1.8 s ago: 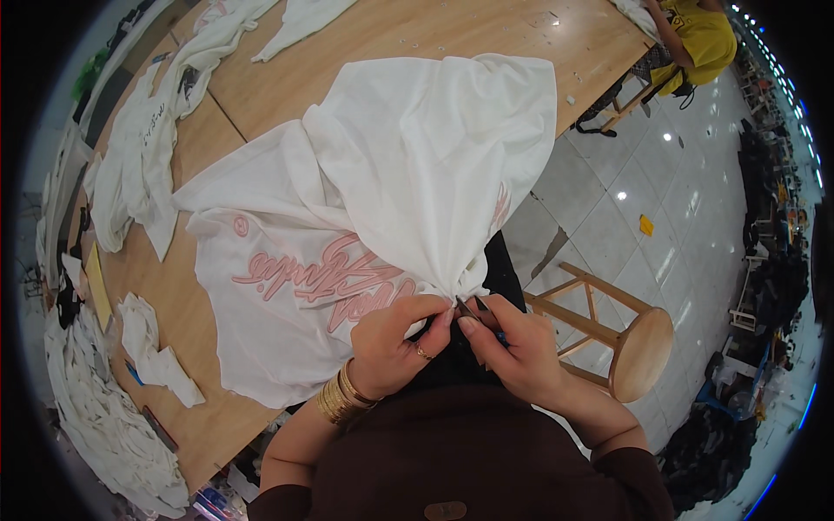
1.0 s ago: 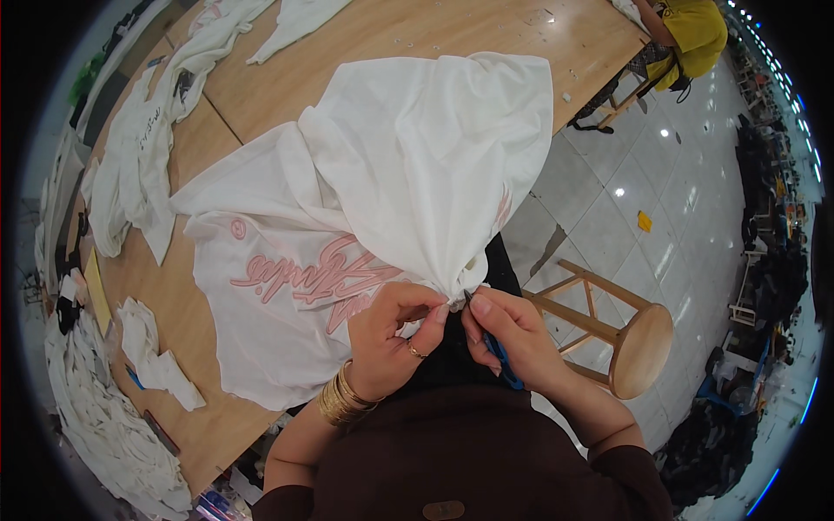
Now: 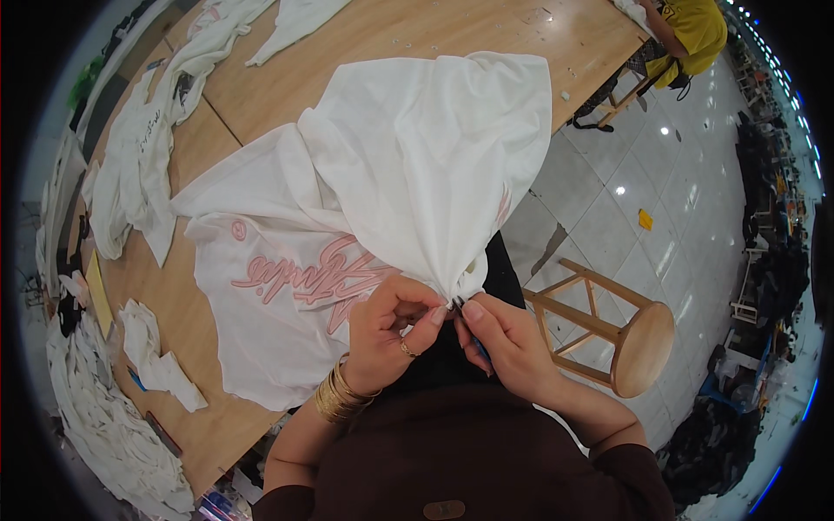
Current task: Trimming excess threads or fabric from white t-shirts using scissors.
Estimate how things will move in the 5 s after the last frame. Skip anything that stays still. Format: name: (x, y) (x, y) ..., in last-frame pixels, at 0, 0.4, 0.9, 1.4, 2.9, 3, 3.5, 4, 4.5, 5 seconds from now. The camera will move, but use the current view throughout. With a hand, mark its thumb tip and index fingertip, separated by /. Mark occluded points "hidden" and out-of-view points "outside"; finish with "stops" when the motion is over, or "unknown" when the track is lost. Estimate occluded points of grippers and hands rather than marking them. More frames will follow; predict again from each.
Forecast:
blue-handled thread snips: (474, 335) (498, 326) (490, 326) (487, 324) (515, 293) (518, 295) (519, 297) (509, 325) (510, 320) (505, 300)
left hand: (435, 310)/(429, 299) (434, 302)/(429, 288) (438, 302)/(431, 290) (435, 304)/(429, 292) (445, 296)/(446, 285) (447, 300)/(448, 286) (439, 297)/(440, 292) (432, 303)/(430, 291) (421, 301)/(421, 293) (426, 296)/(432, 283)
right hand: (469, 305)/(465, 341) (473, 318)/(471, 335) (473, 331)/(470, 311) (472, 332)/(469, 308) (477, 297)/(476, 288) (478, 300)/(477, 292) (477, 301)/(481, 292) (473, 307)/(472, 297) (472, 307)/(474, 298) (486, 295)/(485, 284)

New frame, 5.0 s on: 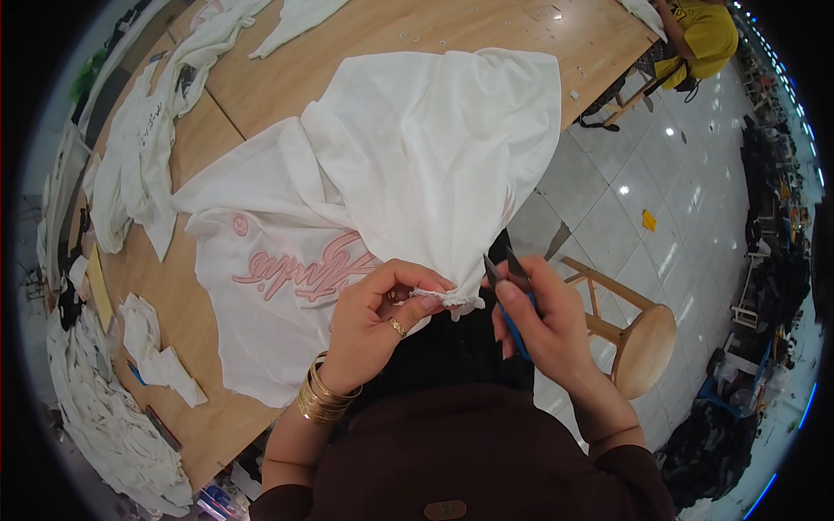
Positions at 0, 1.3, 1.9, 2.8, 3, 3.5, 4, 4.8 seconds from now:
blue-handled thread snips: (512, 302) (487, 319) (471, 310) (486, 334) (486, 334) (486, 332) (481, 331) (480, 327)
right hand: (493, 297)/(492, 286) (469, 326)/(477, 319) (462, 319)/(470, 331) (482, 298)/(486, 357) (480, 300)/(489, 357) (482, 300)/(493, 359) (477, 298)/(479, 346) (472, 294)/(475, 343)

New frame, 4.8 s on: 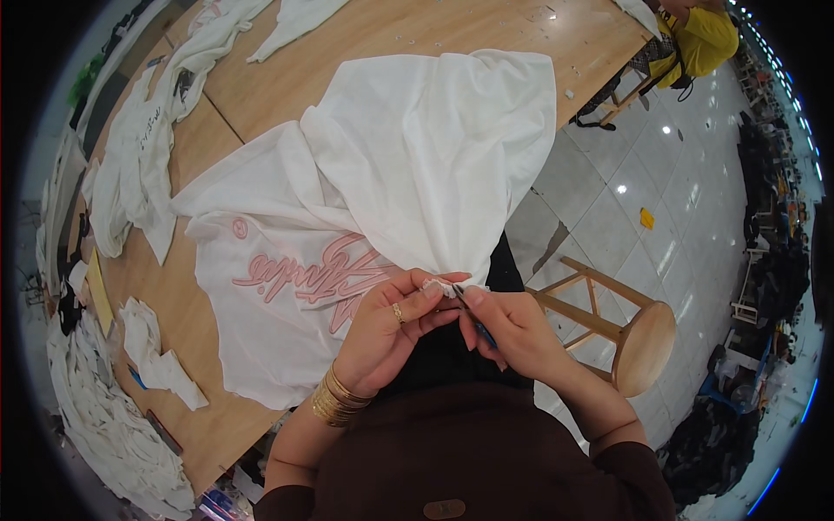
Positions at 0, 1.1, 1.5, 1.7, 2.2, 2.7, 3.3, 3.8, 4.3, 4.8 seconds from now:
blue-handled thread snips: (480, 326) (468, 309) (477, 321) (467, 297) (477, 320) (468, 301) (511, 301) (502, 312) (506, 314) (514, 319)
left hand: (430, 283)/(444, 293) (430, 284)/(442, 294) (432, 286)/(441, 291) (436, 290)/(440, 291) (437, 286)/(446, 289) (438, 289)/(447, 293) (434, 288)/(445, 289) (439, 293)/(448, 297) (442, 292)/(447, 294) (445, 303)/(448, 299)
right hand: (470, 293)/(474, 342) (472, 297)/(475, 340) (474, 293)/(474, 341) (475, 301)/(480, 332) (473, 295)/(478, 341) (465, 298)/(478, 336) (475, 298)/(478, 282) (477, 305)/(476, 291) (483, 311)/(474, 292) (484, 305)/(481, 302)

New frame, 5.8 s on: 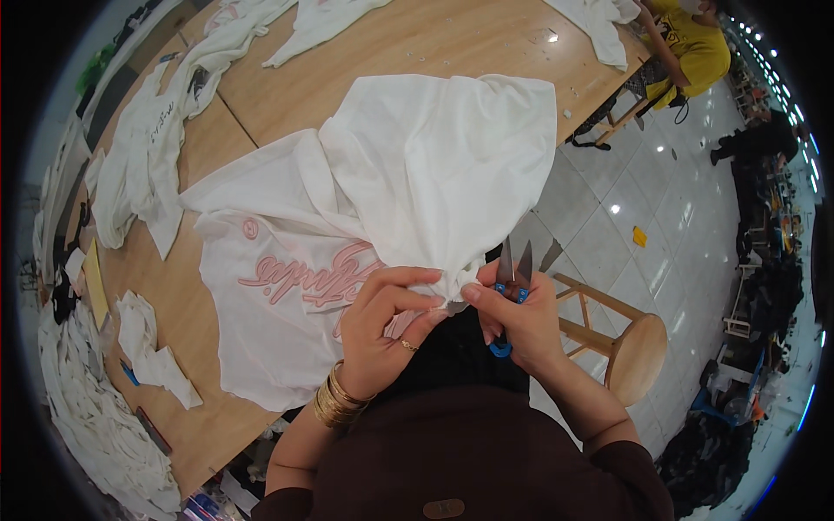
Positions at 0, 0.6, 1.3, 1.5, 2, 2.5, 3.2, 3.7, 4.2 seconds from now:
white t-shirt with pink lettering: (387, 224) (373, 230) (383, 226) (383, 227) (384, 228) (370, 223) (306, 241) (304, 231) (308, 221)
blue-handled thread snips: (509, 294) (511, 321) (524, 315) (527, 316) (521, 317) (495, 299) (403, 292) (366, 267) hidden
left hand: (437, 315)/(437, 304) (432, 304)/(444, 318) (459, 315)/(457, 305) (458, 319)/(455, 307) (458, 327)/(455, 319) (380, 272)/(380, 266) (256, 265)/(259, 261) (273, 216)/(287, 225) (317, 237)/(321, 216)
right hand: (467, 288)/(476, 287) (463, 315)/(473, 311) (486, 309)/(489, 306) (488, 310)/(492, 309) (485, 319)/(489, 321) (455, 297)/(466, 277) (373, 300)/(372, 286) (358, 268)/(351, 253) (381, 350)/(348, 343)

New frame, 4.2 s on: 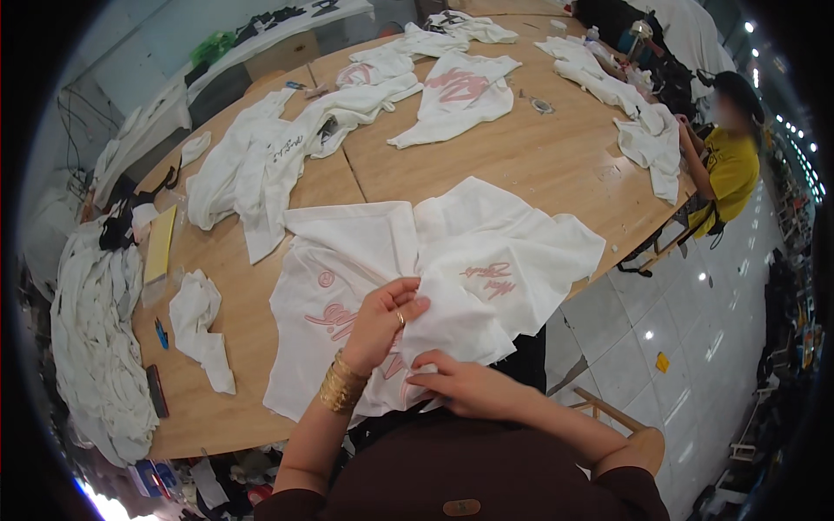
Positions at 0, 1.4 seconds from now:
white t-shirt with pink lettering: (420, 287) (445, 285)
left hand: (423, 300)/(426, 286) (464, 366)/(467, 332)
right hand: (441, 396)/(420, 382) (506, 340)/(511, 325)

